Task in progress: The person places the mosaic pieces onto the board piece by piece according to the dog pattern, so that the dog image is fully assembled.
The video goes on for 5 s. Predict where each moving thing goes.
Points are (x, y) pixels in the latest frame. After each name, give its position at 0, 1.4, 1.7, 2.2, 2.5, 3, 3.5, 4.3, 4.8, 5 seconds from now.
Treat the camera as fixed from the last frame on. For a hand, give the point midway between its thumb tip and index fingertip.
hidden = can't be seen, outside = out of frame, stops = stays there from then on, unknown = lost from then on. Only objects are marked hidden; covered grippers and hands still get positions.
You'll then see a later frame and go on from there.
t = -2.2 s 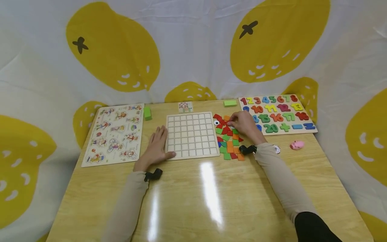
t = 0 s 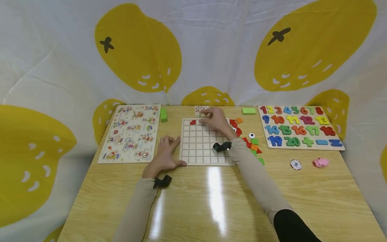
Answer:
orange square tile: (239, 120) (200, 120) stops
red quarter-circle tile: (232, 122) (232, 122) (232, 122) (232, 122) (233, 122) (236, 122) (219, 114) (204, 122) stops
right hand: (200, 117) (199, 120) (198, 122) (222, 115) (231, 121) (235, 122) (219, 115) (205, 120) (238, 122) (240, 126)

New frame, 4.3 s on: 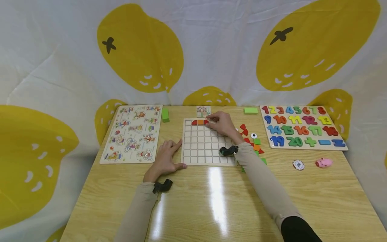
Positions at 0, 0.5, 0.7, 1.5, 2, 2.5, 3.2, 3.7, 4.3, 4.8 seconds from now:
red quarter-circle tile: (243, 127) (244, 126) (245, 126) (232, 117) (209, 117) (189, 126) stops
green square tile: (238, 139) (238, 139) (238, 139) (238, 139) (238, 139) (238, 139) (238, 139) (239, 139) (242, 139) (213, 125)
right hand: (207, 120) (240, 123) (242, 126) (231, 116) (208, 117) (187, 126) (188, 126) (232, 138) (240, 139) (213, 126)

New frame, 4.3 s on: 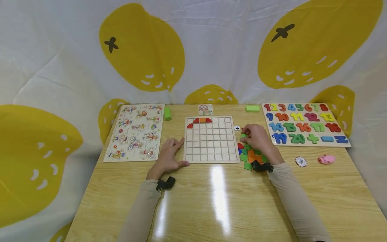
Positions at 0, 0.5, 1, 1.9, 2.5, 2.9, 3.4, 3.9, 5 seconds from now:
green square tile: (244, 136) (215, 123) (191, 131) stops
red quarter-circle tile: (247, 129) (247, 129) (247, 129) (249, 129) (251, 129) (224, 119) (190, 138) stops
right hand: (242, 137) (215, 124) (189, 132) (236, 125) (250, 128) (224, 121) (189, 137) (188, 137) (235, 124)

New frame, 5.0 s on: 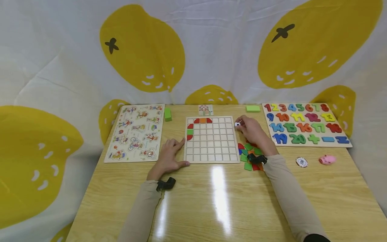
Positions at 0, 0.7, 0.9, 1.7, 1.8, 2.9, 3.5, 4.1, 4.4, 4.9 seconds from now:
round white eye tile: (238, 124) (203, 123) (199, 124) stops
round white eye tile: (255, 132) (255, 132) (255, 132) (255, 132) (255, 132) (250, 127) (247, 121) (224, 121) (212, 124) (209, 125)
right hand: (235, 125) (202, 123) (197, 124) (198, 125) (208, 123) (249, 127) (245, 121) (222, 122) (211, 125) (210, 125)

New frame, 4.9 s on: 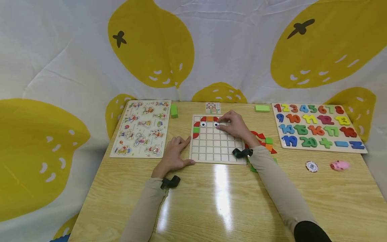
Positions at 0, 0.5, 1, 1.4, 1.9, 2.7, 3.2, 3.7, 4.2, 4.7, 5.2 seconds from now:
red quarter-circle tile: hidden hidden (255, 132) (246, 125) (219, 128) (217, 131) stops
red quarter-circle tile: (260, 138) (260, 138) (260, 138) (260, 138) (260, 138) (262, 138) (263, 138) (256, 129) (220, 134) (216, 136) (217, 136)
right hand: (217, 125) (233, 122) (254, 134) (247, 126) (220, 128) (227, 130) (263, 138) (258, 130) (222, 132) (217, 136) (241, 133)

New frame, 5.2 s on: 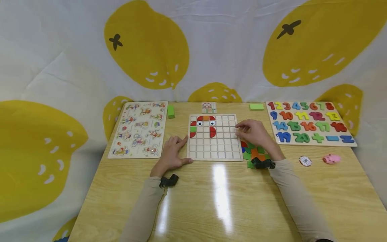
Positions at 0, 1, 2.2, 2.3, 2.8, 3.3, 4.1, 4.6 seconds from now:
red quarter-circle tile: hidden (235, 122) (199, 129) stops
red quarter-circle tile: hidden hidden (256, 141) (256, 141) (256, 141) (252, 140) (212, 126) (199, 132)
right hand: (236, 131) (234, 122) (200, 130) (204, 128) (255, 137) (255, 139) (212, 125) (199, 134)

